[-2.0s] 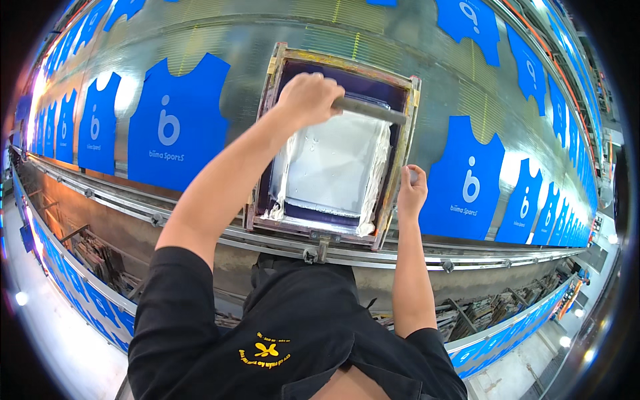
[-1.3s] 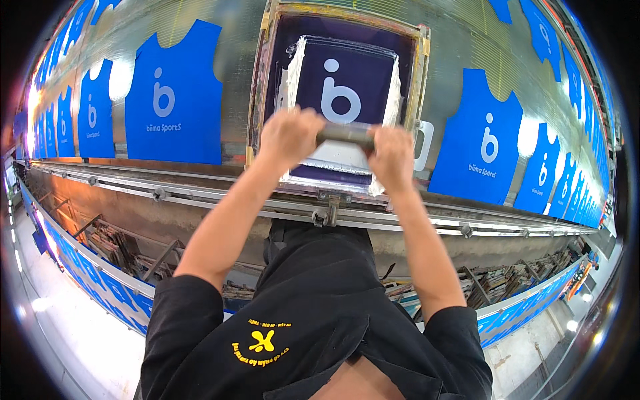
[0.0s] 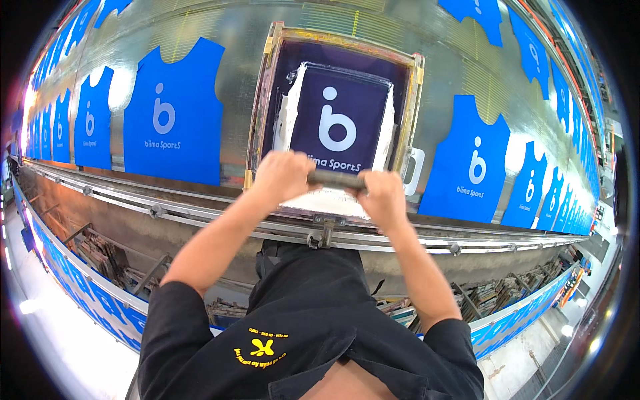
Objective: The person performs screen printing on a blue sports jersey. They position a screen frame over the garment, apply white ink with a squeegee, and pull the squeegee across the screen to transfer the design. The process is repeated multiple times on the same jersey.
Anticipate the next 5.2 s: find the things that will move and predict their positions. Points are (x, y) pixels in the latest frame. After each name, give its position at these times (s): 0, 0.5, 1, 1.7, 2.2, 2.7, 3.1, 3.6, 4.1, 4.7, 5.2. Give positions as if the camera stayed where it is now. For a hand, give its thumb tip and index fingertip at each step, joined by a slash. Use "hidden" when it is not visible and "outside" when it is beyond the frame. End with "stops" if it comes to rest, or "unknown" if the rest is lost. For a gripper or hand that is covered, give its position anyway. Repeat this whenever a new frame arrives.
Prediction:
wooden screen printing frame: (335, 125) (335, 125) (335, 125) (342, 128) (325, 122) (191, 113) (196, 115) (176, 116) stops
squeegee: (331, 180) (344, 125) (331, 180) (349, 85) (311, 205) (167, 183) (163, 107) (174, 62) (165, 169) (165, 102) (160, 161)
left hand: (318, 189)/(305, 175) (326, 128)/(317, 118) (317, 198)/(307, 173) (336, 94)/(328, 78) (288, 215)/(293, 197) (154, 193)/(158, 179) (153, 114)/(156, 104) (169, 73)/(163, 67) (151, 167)/(155, 162) (157, 114)/(154, 102) (152, 163)/(147, 157)
right hand: (351, 192)/(361, 181) (359, 135)/(373, 127) (347, 188)/(363, 184) (421, 142)/(421, 144) (428, 131)/(426, 130) (249, 115)/(255, 115) (235, 116)/(246, 117) (186, 67)/(201, 46) (182, 178)/(176, 165) (175, 111)/(188, 98) (175, 166)/(174, 158)

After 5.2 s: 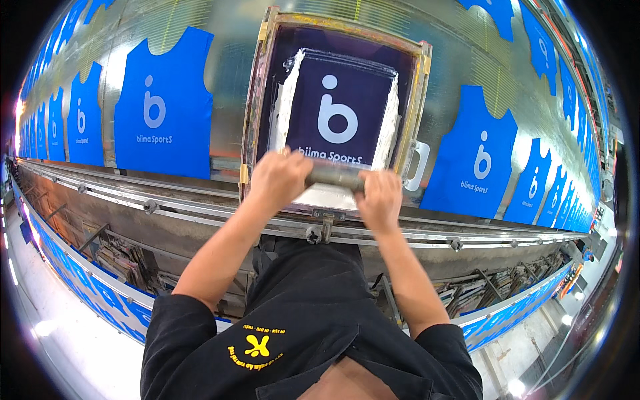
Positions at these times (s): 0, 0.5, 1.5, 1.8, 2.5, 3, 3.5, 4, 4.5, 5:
wooden screen printing frame: (336, 117) (336, 117) (336, 117) (337, 120) (237, 106) (166, 107) stops
squeegee: (330, 177) (354, 59) (357, 79) (349, 81) (232, 182) (148, 149) (162, 54) (154, 130) (150, 185) (160, 82)
left hand: (312, 177)/(303, 170) (345, 68)/(327, 54) (340, 89)/(336, 68) (335, 90)/(328, 75) (219, 195)/(216, 177) (139, 158)/(137, 147) (155, 64)/(152, 55) (145, 130)/(141, 128) (139, 190)/(138, 179) (153, 89)/(147, 82)
right hand: (352, 183)/(361, 176) (372, 71)/(391, 66) (425, 133)/(428, 136) (428, 132)/(424, 135) (344, 105)/(347, 103) (224, 104)/(234, 105) (199, 79)/(225, 73) (172, 137)/(167, 125) (166, 195)/(160, 181) (175, 86)/(178, 75)

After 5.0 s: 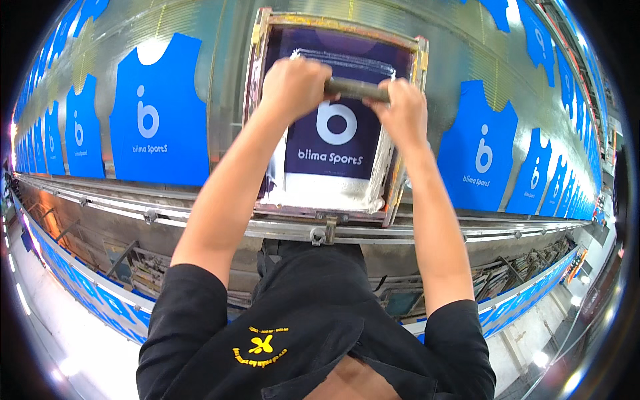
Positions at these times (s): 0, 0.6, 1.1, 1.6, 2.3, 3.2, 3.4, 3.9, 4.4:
wooden screen printing frame: (335, 119) (335, 119) (335, 119) (335, 119) (340, 117) (170, 113) stops
squeegee: (347, 90) (353, 50) (332, 188) (341, 166) (335, 137) (159, 189) (146, 167) (151, 64) (150, 119)
left hand: (335, 96)/(318, 83) (340, 63)/(323, 47) (321, 195)/(303, 184) (325, 178)/(314, 151) (322, 146)/(323, 125) (147, 200)/(148, 186) (135, 173)/(135, 163) (141, 73)/(139, 65) (141, 121)/(139, 119)
right hand: (370, 102)/(382, 92) (372, 66)/(390, 57) (351, 198)/(363, 188) (396, 147)/(394, 144) (430, 126)/(427, 128) (230, 110)/(238, 111) (219, 112)/(232, 114) (197, 93)/(218, 85) (164, 122)/(164, 113)

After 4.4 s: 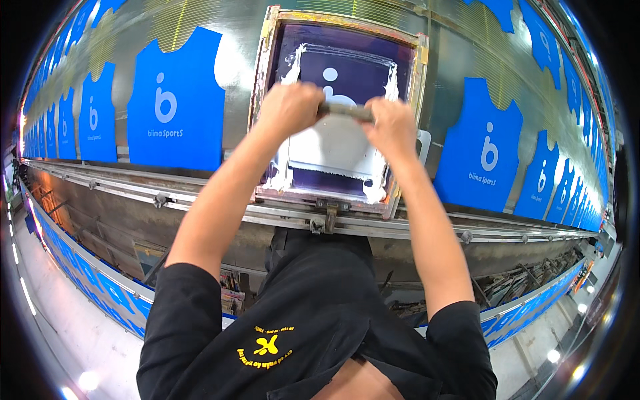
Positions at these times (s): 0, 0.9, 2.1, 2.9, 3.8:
wooden screen printing frame: (338, 113) (338, 113) (338, 113) (338, 113) (315, 102)
squeegee: (340, 111) (354, 54) (329, 186) (353, 79) (301, 190)
left hand: (320, 109)/(316, 106) (340, 67)/(330, 53) (313, 182)/(306, 174) (334, 91)/(327, 73) (274, 193)/(283, 179)
right hand: (361, 121)/(369, 111) (378, 72)/(390, 60) (353, 190)/(360, 178) (437, 125)/(437, 128) (419, 110)/(418, 108)

